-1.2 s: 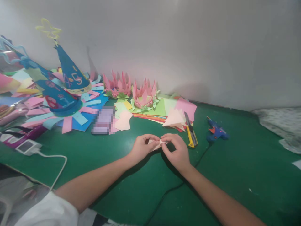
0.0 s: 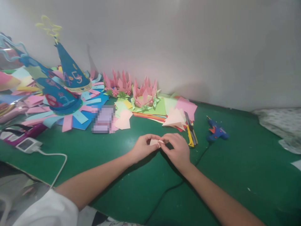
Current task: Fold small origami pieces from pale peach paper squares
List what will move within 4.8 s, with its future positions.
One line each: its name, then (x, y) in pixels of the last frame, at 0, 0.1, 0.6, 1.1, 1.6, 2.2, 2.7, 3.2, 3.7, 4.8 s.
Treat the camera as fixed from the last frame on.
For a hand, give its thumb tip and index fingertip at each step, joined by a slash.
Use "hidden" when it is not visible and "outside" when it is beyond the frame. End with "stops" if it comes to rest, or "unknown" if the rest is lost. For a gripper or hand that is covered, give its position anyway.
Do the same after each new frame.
folded pale peach origami paper: (156, 143) (156, 143) (156, 143) (153, 140) (153, 140) (152, 139) (155, 142) (155, 149) (157, 150) (155, 138)
left hand: (162, 145)/(161, 140) (162, 145)/(161, 140) (163, 146)/(160, 140) (162, 143)/(158, 137) (160, 142)/(157, 136) (159, 141)/(155, 132) (164, 145)/(154, 137) (161, 144)/(154, 136) (160, 143)/(157, 142) (157, 136)/(155, 138)
right hand: (161, 141)/(161, 142) (161, 141)/(161, 142) (160, 142)/(160, 143) (162, 143)/(155, 140) (162, 143)/(155, 140) (163, 144)/(154, 140) (161, 141)/(161, 145) (161, 140)/(162, 145) (159, 143)/(162, 149) (161, 142)/(161, 138)

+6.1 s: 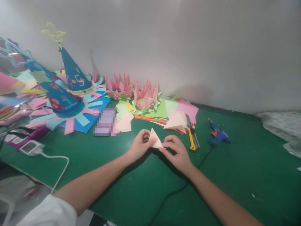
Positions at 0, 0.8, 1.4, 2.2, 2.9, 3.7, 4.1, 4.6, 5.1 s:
left hand: (158, 139)/(151, 137) (155, 143)/(158, 141) (156, 147)/(160, 142) (160, 147)/(162, 142) (157, 144)/(159, 142) (160, 145)/(160, 143) (158, 145)/(160, 142) stops
right hand: (162, 148)/(162, 150) (160, 149)/(160, 152) (159, 148)/(159, 150) (159, 147)/(160, 150) (159, 148)/(157, 150) (159, 148)/(158, 150) (160, 146)/(162, 149) (161, 145)/(164, 144) (159, 146)/(162, 149)

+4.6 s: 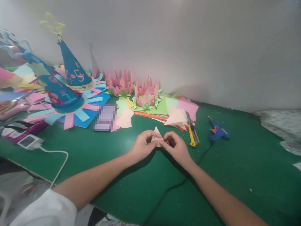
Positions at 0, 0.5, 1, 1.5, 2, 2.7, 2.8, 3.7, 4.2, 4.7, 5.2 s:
folded pale peach origami paper: (157, 137) (158, 138) (158, 139) (158, 138) (158, 137) (159, 138) (159, 138) (162, 143) stops
left hand: (159, 141)/(160, 138) (157, 142)/(160, 138) (158, 142)/(162, 138) (159, 142)/(160, 136) (160, 142)/(161, 136) (160, 143)/(159, 137) (159, 143)/(160, 137) (159, 146)/(160, 138) (159, 145)/(161, 138) (160, 146)/(161, 138) (162, 143)/(156, 133)
right hand: (161, 141)/(164, 140) (159, 142)/(162, 144) (160, 142)/(164, 145) (159, 143)/(164, 149) (159, 142)/(165, 149) (162, 141)/(164, 150) (162, 141)/(166, 151) (163, 139)/(169, 148) stops

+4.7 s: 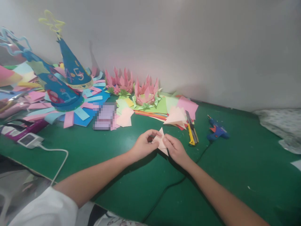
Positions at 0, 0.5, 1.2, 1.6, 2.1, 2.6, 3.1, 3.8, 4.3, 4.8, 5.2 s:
folded pale peach origami paper: (161, 142) (161, 142) (159, 143) (159, 141) (159, 140) (160, 141) (157, 140) (158, 137) stops
left hand: (159, 144)/(161, 137) (161, 141)/(155, 132) (161, 138)/(157, 141) (162, 138)/(156, 140) (162, 138)/(156, 141) (163, 141)/(157, 143) (159, 140)/(155, 140) (154, 131)/(153, 126) (158, 135)/(155, 129) (158, 135)/(153, 129) (158, 135)/(158, 134)
right hand: (163, 138)/(167, 146) (163, 139)/(167, 147) (161, 143)/(163, 149) (159, 143)/(162, 148) (158, 145)/(161, 149) (156, 146)/(157, 147) (157, 144)/(163, 149) (168, 137)/(164, 136) (168, 141)/(160, 134) (164, 139)/(159, 134) (164, 139)/(162, 133)

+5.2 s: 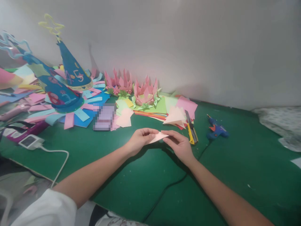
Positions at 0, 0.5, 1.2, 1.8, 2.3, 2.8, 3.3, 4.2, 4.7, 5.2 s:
left hand: (158, 135)/(158, 133) (161, 138)/(159, 135) (163, 140)/(161, 138) (163, 141)/(160, 136) (163, 142)/(160, 136) (158, 138)/(157, 134) (158, 137)/(156, 133) (160, 139)/(154, 130) (161, 140)/(156, 132) (161, 137)/(156, 132)
right hand: (164, 138)/(162, 133) (165, 138)/(164, 134) (165, 138)/(164, 140) (162, 139)/(161, 140) (162, 139)/(161, 140) (161, 141)/(156, 137) (163, 141)/(155, 136) (161, 139)/(160, 138) (160, 139)/(160, 140) (160, 139)/(162, 140)

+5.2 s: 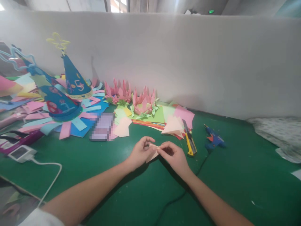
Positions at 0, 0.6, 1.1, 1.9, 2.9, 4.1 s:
left hand: (159, 148)/(154, 142) (157, 146)/(153, 147) (157, 147)/(153, 149) (159, 147)/(153, 149) (159, 146)/(153, 143) (159, 148)/(158, 149)

